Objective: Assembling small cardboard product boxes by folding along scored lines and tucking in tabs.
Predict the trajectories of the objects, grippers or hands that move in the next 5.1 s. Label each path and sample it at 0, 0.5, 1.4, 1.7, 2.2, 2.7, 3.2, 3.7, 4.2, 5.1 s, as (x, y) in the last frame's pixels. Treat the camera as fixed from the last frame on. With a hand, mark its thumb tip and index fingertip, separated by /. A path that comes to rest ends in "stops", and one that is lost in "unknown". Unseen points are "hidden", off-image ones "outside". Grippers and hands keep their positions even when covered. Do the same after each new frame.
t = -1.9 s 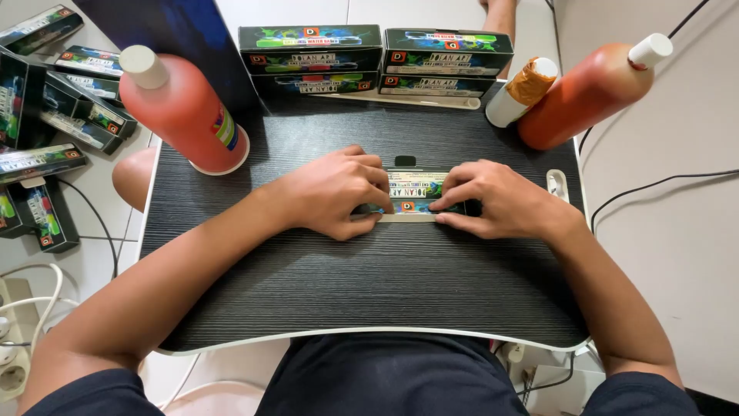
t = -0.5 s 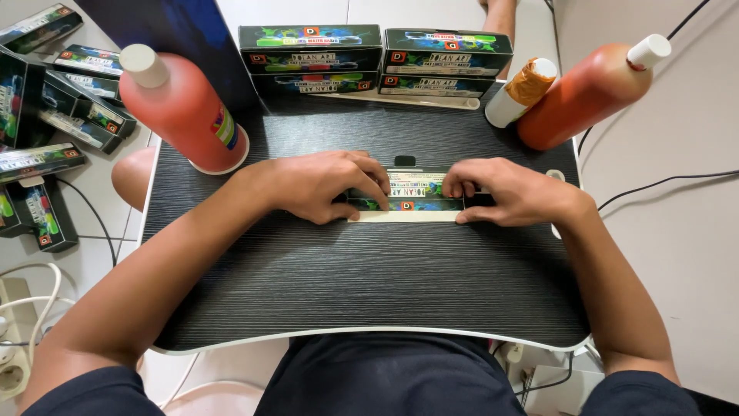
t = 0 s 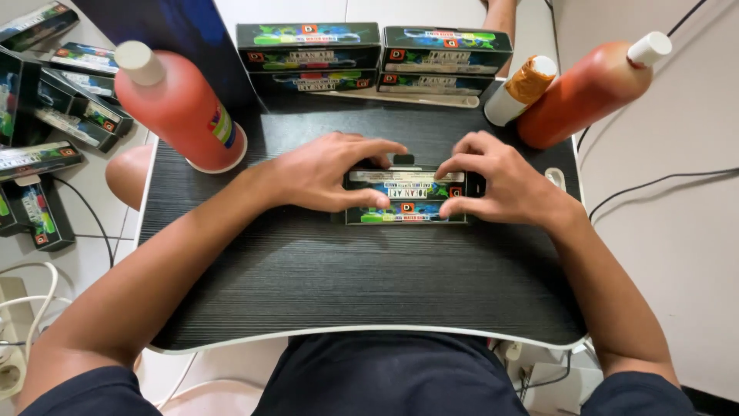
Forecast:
flat printed cardboard box blank: (406, 195) (406, 216) (408, 222) (408, 222) (409, 223) (407, 222) (411, 222) stops
left hand: (389, 206)/(398, 150) (391, 205)/(388, 186) (368, 217)/(379, 197) (347, 231)/(364, 209) (397, 199)/(367, 197) (376, 207)/(369, 190) (350, 204)/(364, 198) (328, 205)/(364, 194) (326, 203)/(364, 194) (374, 210)/(372, 174)
right hand: (437, 220)/(439, 177) (433, 220)/(436, 213) (451, 206)/(456, 196) (457, 218)/(450, 205) (412, 192)/(449, 195) (436, 196)/(467, 184) (461, 197)/(464, 184) (510, 223)/(462, 194) (502, 210)/(459, 191) (462, 207)/(469, 185)

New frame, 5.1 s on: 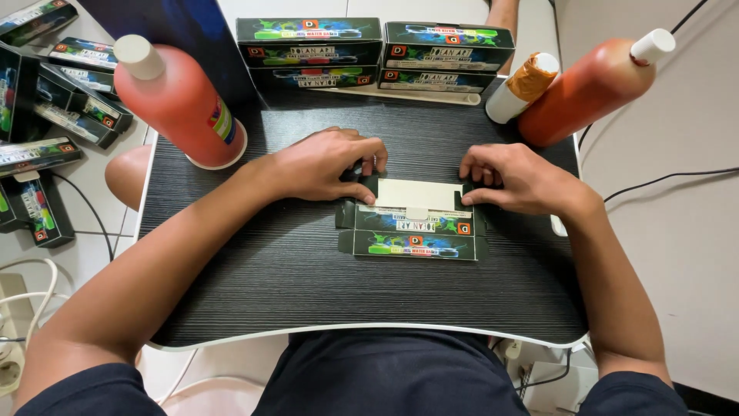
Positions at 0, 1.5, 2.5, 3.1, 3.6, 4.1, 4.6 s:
left hand: (376, 206)/(373, 170) (371, 205)/(377, 175) (376, 202)/(353, 183) (401, 214)/(365, 183) (406, 197)/(369, 182) (404, 209)/(369, 182) (385, 203)/(391, 146)
right hand: (464, 204)/(471, 182) (470, 219)/(471, 193) (428, 237)/(437, 200) (421, 204)/(432, 203) (422, 203)/(427, 194) (442, 225)/(446, 179) (461, 208)/(456, 172)

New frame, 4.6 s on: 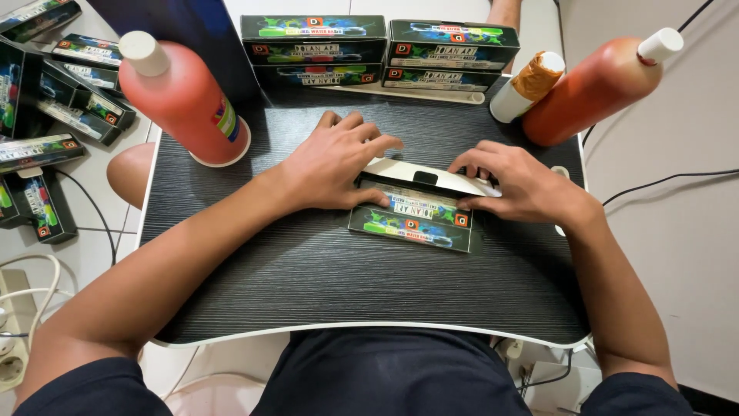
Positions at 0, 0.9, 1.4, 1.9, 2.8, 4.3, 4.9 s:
flat printed cardboard box blank: (416, 206) (417, 206) (417, 216) (419, 218) (419, 220) (435, 199) (429, 219)
left hand: (387, 202)/(393, 146) (391, 180)/(389, 172) (390, 192)/(412, 176) (392, 201)/(407, 181) (355, 213)/(379, 209) (372, 188)/(388, 179) (383, 248)/(379, 206)
right hand: (463, 208)/(458, 172) (454, 199)/(443, 181) (444, 207)/(447, 199) (442, 210)/(451, 187) (473, 224)/(480, 211) (485, 227)/(476, 189) (473, 247)/(481, 223)

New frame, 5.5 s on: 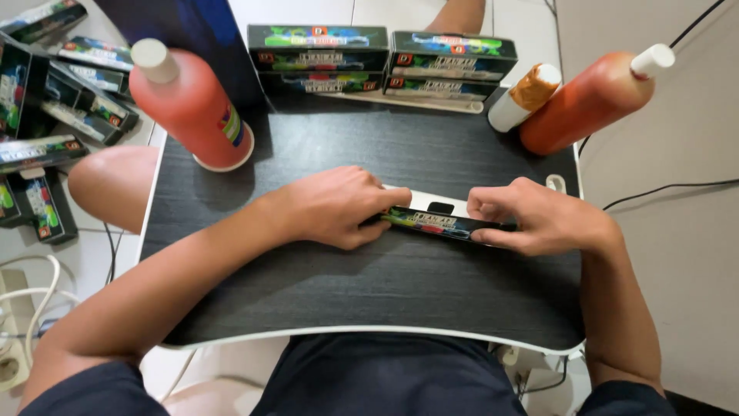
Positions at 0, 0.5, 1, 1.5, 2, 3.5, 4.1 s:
flat printed cardboard box blank: (436, 216) (425, 201) (420, 208) (417, 213) (413, 231) stops
left hand: (378, 222)/(387, 206) (381, 199)/(399, 172) (383, 222)/(391, 207) (390, 228)/(384, 210) (401, 254)/(395, 239) (400, 249)/(401, 235) (383, 257)/(387, 233)
right hand: (478, 240)/(486, 228) (467, 207)/(464, 190) (441, 230)/(452, 213) (433, 218)/(443, 211) (408, 222)/(427, 208) (464, 153)/(493, 168) (438, 205)/(462, 191)

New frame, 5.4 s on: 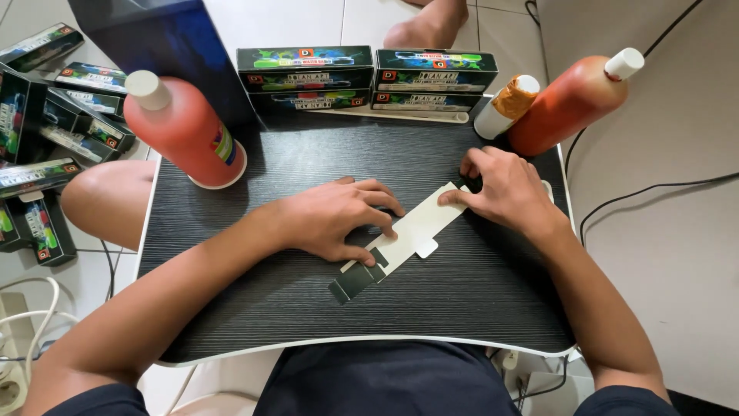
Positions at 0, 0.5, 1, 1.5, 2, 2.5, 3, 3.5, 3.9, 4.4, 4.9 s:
flat printed cardboard box blank: (410, 237) (409, 237) (411, 237) (411, 235) (410, 235) (410, 235) (413, 224) (416, 203) (414, 206) (411, 193) (408, 194)
left hand: (372, 262)/(387, 236) (360, 265)/(383, 240) (362, 263)/(383, 237) (370, 261)/(384, 236) (375, 261)/(386, 234) (369, 267)/(385, 234) (377, 279)/(382, 228) (360, 216)/(372, 197) (361, 206)/(364, 189) (366, 200)/(362, 165) (376, 209)/(377, 189)
right hand: (440, 201)/(466, 176) (438, 199)/(474, 176) (442, 199)/(466, 176) (443, 199)/(460, 176) (446, 204)/(447, 201) (461, 203)/(451, 195) (451, 208)/(448, 178) (457, 226)/(458, 196) (460, 206)/(464, 203) (457, 192)/(460, 178) (433, 219)/(444, 198)

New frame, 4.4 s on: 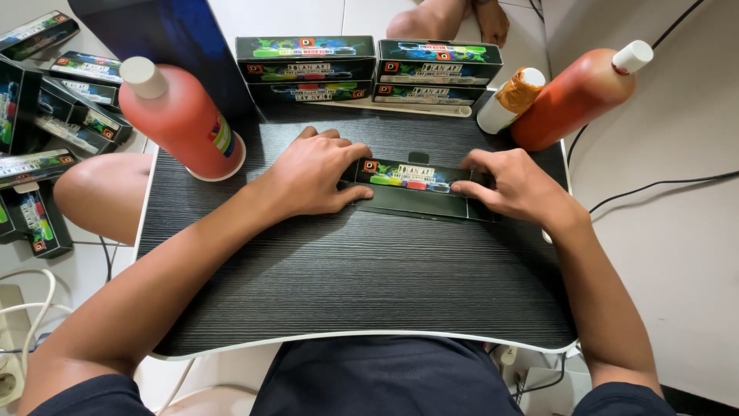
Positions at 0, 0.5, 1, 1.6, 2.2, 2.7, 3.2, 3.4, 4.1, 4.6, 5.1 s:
flat printed cardboard box blank: (413, 188) (411, 188) (411, 185) (410, 181) (408, 184) (409, 178) (409, 173) (409, 171) (408, 178) stops
left hand: (367, 194)/(364, 159) (378, 203)/(379, 183) (372, 175)/(383, 159) (379, 215)/(392, 162) (373, 216)/(369, 212) (371, 170)/(367, 165) (383, 187)/(390, 143) (383, 182)/(389, 145) (386, 193)/(377, 188) (390, 187)/(388, 185) (385, 190)/(387, 179)
right hand: (460, 188)/(463, 174) (435, 215)/(446, 194) (448, 183)/(445, 167) (423, 218)/(433, 174) (444, 219)/(449, 217) (452, 180)/(452, 179) (449, 173)/(449, 167) (447, 174)/(450, 155) (435, 195)/(444, 196) (420, 194)/(438, 186) (416, 188)/(449, 177)

